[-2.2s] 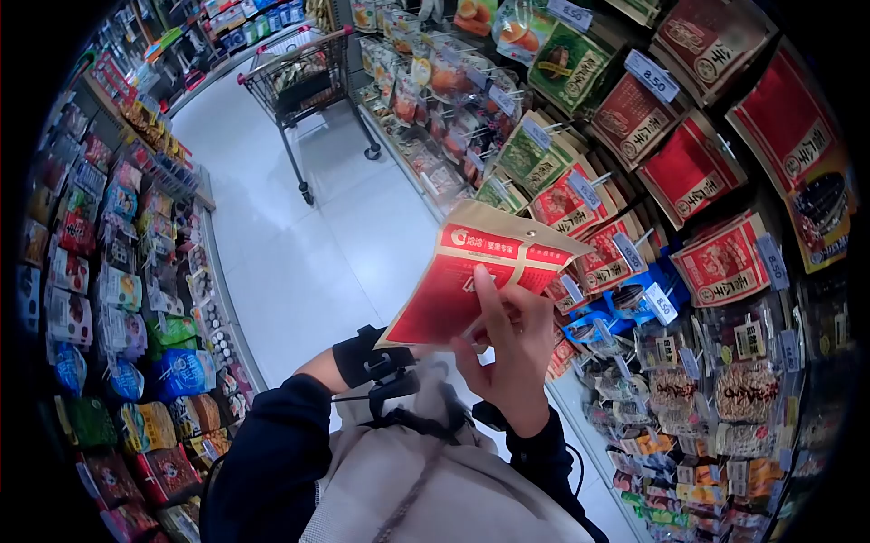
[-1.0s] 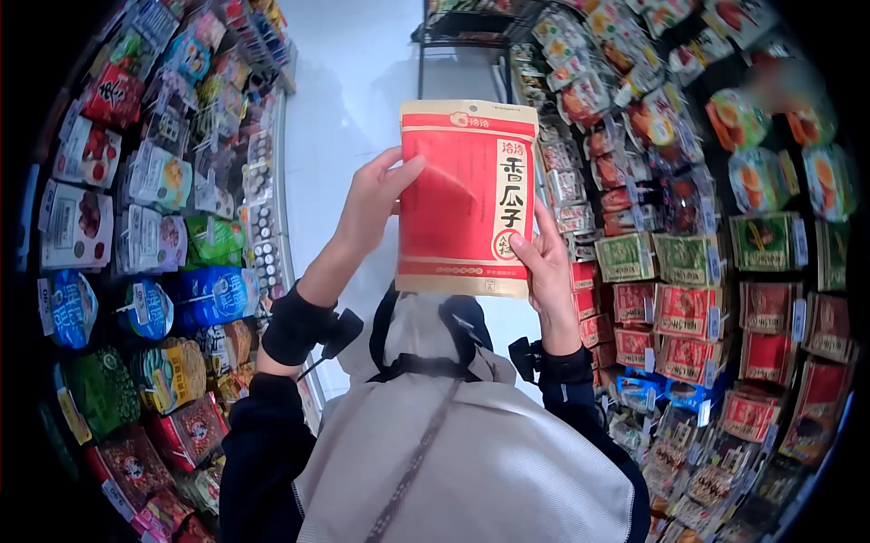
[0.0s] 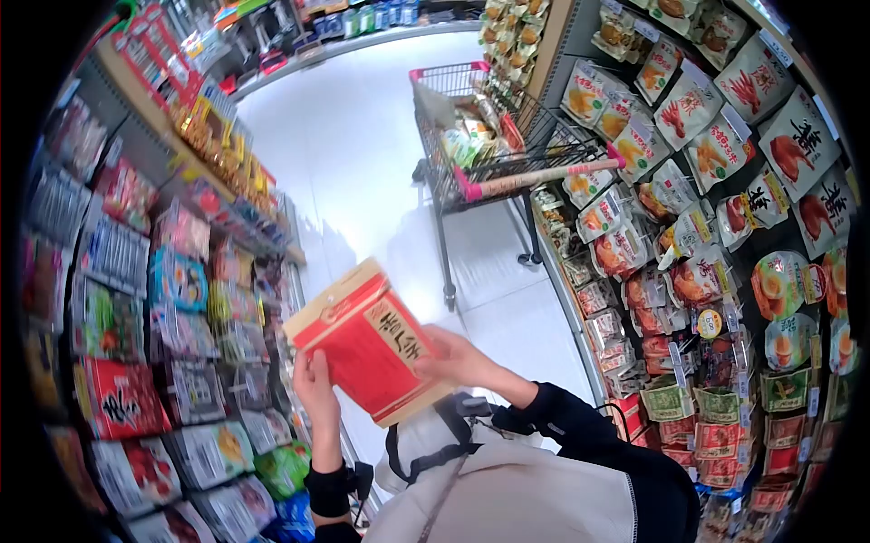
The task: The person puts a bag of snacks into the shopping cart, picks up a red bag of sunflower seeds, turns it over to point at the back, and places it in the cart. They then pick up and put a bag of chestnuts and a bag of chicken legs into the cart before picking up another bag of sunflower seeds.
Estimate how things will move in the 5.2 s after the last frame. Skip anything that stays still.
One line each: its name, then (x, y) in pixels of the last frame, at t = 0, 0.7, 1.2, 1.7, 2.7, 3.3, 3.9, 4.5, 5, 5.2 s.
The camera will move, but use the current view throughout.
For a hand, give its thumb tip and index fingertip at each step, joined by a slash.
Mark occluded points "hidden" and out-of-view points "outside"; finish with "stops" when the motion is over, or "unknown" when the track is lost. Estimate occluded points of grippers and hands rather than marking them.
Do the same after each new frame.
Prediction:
red sunflower seed bag: (370, 343) (279, 84) (369, 27) (434, 8) (490, 37) (492, 86) (470, 77) stops
left hand: (318, 352)/(318, 336) (265, 149)/(269, 145) (343, 85)/(348, 80) (405, 53)/(411, 50) (446, 76)/(454, 74) (443, 100)/(446, 104) (432, 87)/(437, 94) stops
right hand: (416, 365)/(407, 337) (331, 160)/(318, 141) (390, 94)/(387, 77) (431, 81)/(438, 69) (487, 78)/(493, 83) (490, 125)/(494, 124) (456, 131)/(454, 135) (472, 144)/(484, 146) (458, 133)/(460, 135) (456, 137)/(461, 142)

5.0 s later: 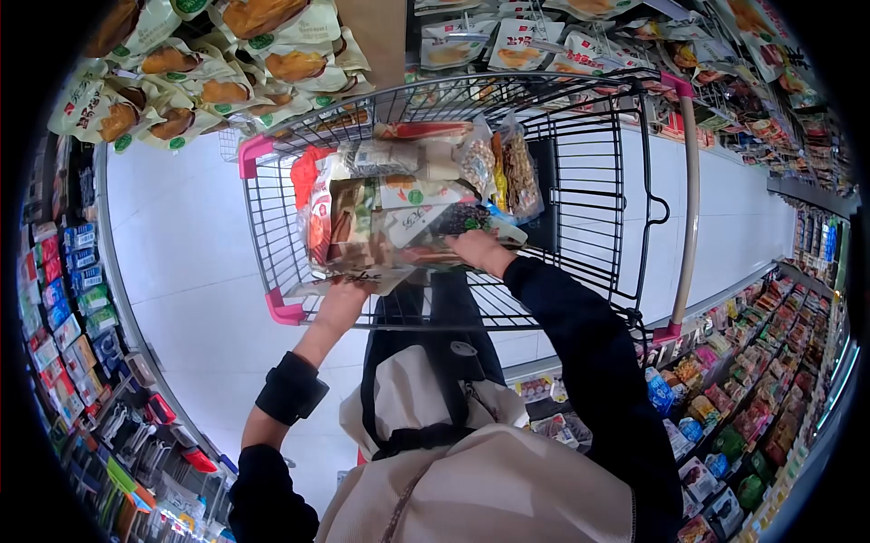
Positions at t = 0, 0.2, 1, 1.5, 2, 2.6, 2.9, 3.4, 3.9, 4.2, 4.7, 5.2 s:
clear bag of dark seeds: (459, 220) (462, 218) (469, 214) (495, 231) (552, 399) (448, 367) (394, 404) (384, 381) (341, 445) (337, 439) (337, 488) (354, 454)
grey-beige snack pouch: (353, 282) (353, 285) (357, 284) (372, 281) stops
left hand: (357, 297)/(372, 286) (359, 298)/(370, 290) (363, 295)/(375, 286) (399, 285)/(391, 239) (458, 415)/(467, 375) (370, 479)/(362, 439) (350, 525)/(337, 457) (329, 503)/(322, 427) (318, 537)/(301, 483) (320, 538)/(302, 484) outside/(302, 512) outside/(309, 505)
right hand: (460, 250)/(459, 245) (450, 247)/(453, 236) (495, 222)/(493, 217) (557, 229)/(526, 212) unknown

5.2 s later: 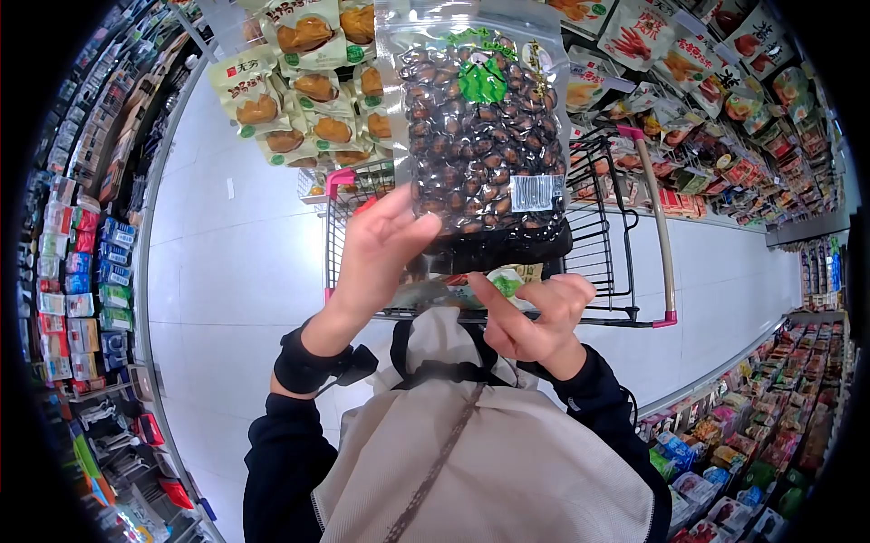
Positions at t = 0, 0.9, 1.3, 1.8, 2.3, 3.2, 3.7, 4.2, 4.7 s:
clear bag of dark seeds: (478, 138) (481, 144) (451, 173) (466, 249) (458, 245) (466, 244) stops
left hand: (435, 218)/(446, 178) (439, 224)/(449, 183) (398, 209)/(400, 189) (435, 245)/(445, 237) (426, 250)/(432, 243) (630, 354)/(634, 332) (710, 385)/(719, 365) (750, 321)/(754, 305) (745, 298)/(747, 281)
right hand: (501, 311)/(479, 285) (522, 306)/(504, 275) (588, 267)/(590, 252) (575, 317)/(575, 305) (590, 338)/(590, 325) (670, 433)/(674, 426) (673, 454)/(676, 447) (733, 394)/(734, 389) (746, 354)/(746, 349)

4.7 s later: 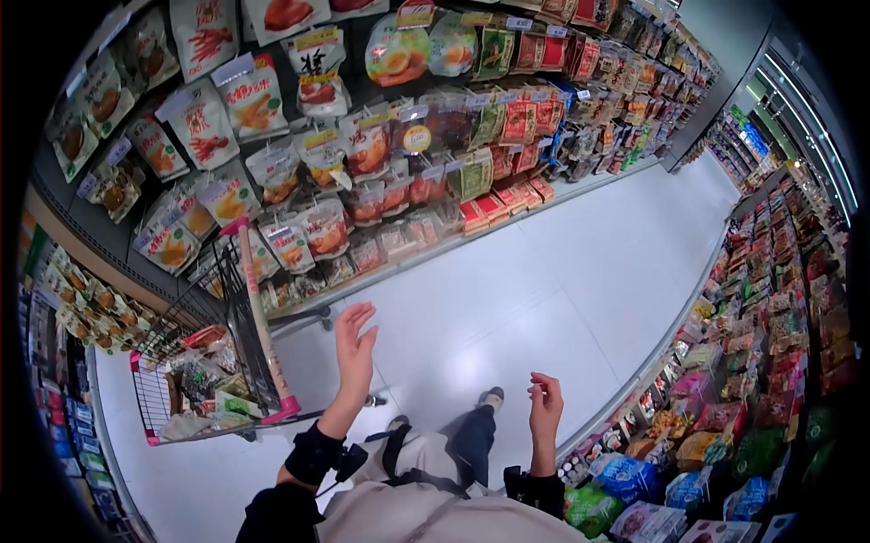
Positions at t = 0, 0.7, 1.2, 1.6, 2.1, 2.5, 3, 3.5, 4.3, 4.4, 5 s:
clear and white chicken snack pouch: hidden hidden hidden hidden hidden hidden (475, 119) (481, 132) (525, 107) (524, 104) (533, 88)
left hand: (375, 333)/(362, 306) (582, 272)/(574, 252) (519, 241)/(505, 227) (456, 189)/(444, 179) (465, 151)/(455, 141) (473, 134)/(465, 128) (479, 137)/(469, 133) (488, 139)/(479, 133) (525, 123)/(514, 110) (535, 127)/(531, 110) (521, 114)/(525, 106)
right hand: (535, 386)/(534, 376) (637, 295)/(630, 292) (592, 245)/(586, 243) (539, 201)/(535, 203) (505, 145)/(501, 143) (483, 111)/(484, 103) (478, 112)/(477, 110) (491, 121)/(491, 125) (536, 92)/(535, 96) (538, 91)/(537, 95) (554, 84)/(545, 84)

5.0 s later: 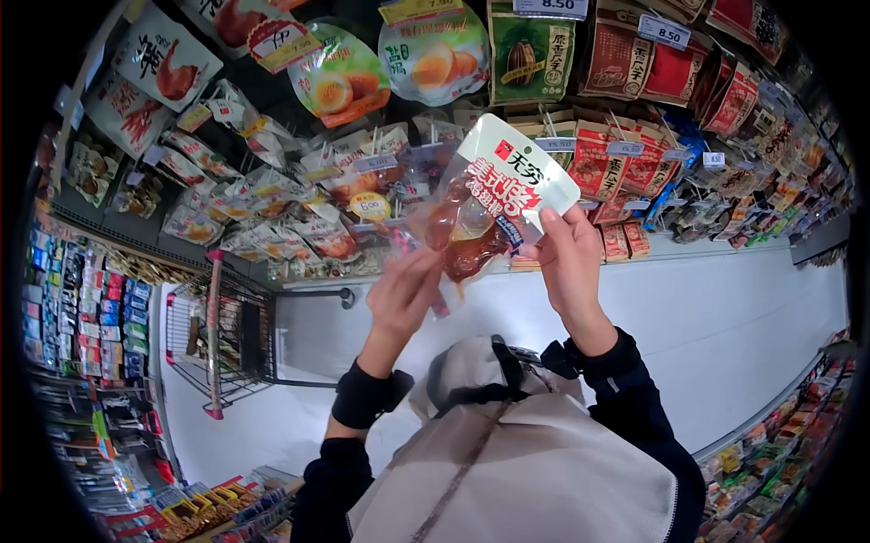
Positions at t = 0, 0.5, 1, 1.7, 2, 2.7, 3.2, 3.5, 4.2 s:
clear and white chicken snack pouch: (484, 212) (402, 180) (368, 192) (355, 207) (354, 210) (347, 208) (348, 209) (353, 208) (356, 207)
left hand: (430, 273)/(435, 265) (396, 266)/(369, 237) (377, 283)/(339, 264) (368, 286)/(336, 272) (366, 292)/(335, 280) (355, 298)/(316, 271) (367, 294)/(321, 275) (367, 293)/(326, 274) (362, 297)/(317, 270)
right hand: (549, 209)/(536, 196) (489, 220)/(487, 169) (525, 210)/(543, 145) (429, 235)/(416, 143) (422, 235)/(412, 144) (460, 225)/(466, 135) (445, 236)/(438, 149) (435, 236)/(424, 147) (481, 220)/(481, 139)

